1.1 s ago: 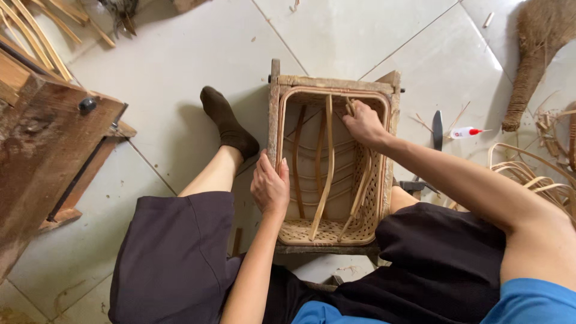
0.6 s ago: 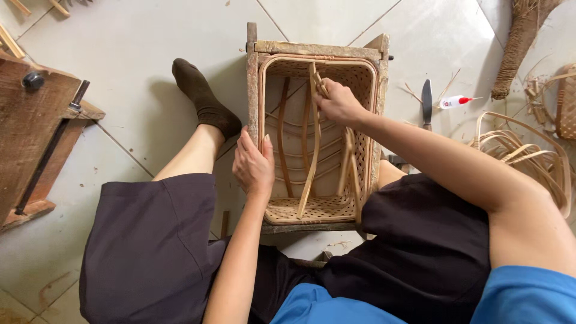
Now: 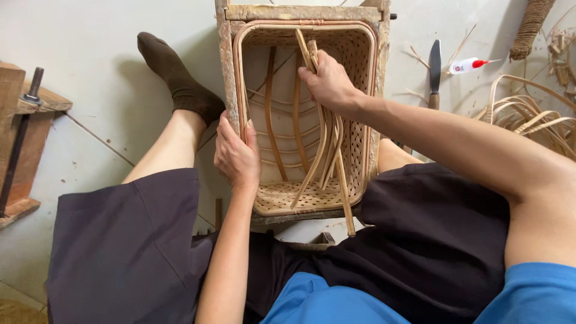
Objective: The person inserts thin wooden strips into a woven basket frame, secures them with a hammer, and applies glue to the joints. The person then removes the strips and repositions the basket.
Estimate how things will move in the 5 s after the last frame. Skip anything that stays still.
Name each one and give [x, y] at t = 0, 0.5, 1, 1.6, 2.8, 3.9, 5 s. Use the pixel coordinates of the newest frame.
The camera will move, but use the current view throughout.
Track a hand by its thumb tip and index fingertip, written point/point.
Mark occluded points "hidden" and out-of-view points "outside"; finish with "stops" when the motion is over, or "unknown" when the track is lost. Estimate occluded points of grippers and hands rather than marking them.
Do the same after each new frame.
bundle of pale curved wooden strips: [328, 131] [330, 144] [190, 71] outside outside stops
pair of flat brown wooden strips: [284, 112] [284, 112] [284, 112] [284, 112] [285, 127] outside [406, 102]
left hand: [249, 121]/[223, 112] [291, 121]/[255, 92] [261, 67]/[261, 62] [261, 77]/[215, 49] [250, 106]/[216, 78] [232, 103]/[221, 92] [240, 104]/[222, 96]
right hand: [301, 67]/[311, 72] [294, 67]/[304, 59] [274, 110]/[260, 45] [205, 9]/outside [275, 96]/[280, 100] [409, 42]/[414, 42] [306, 66]/[307, 54]

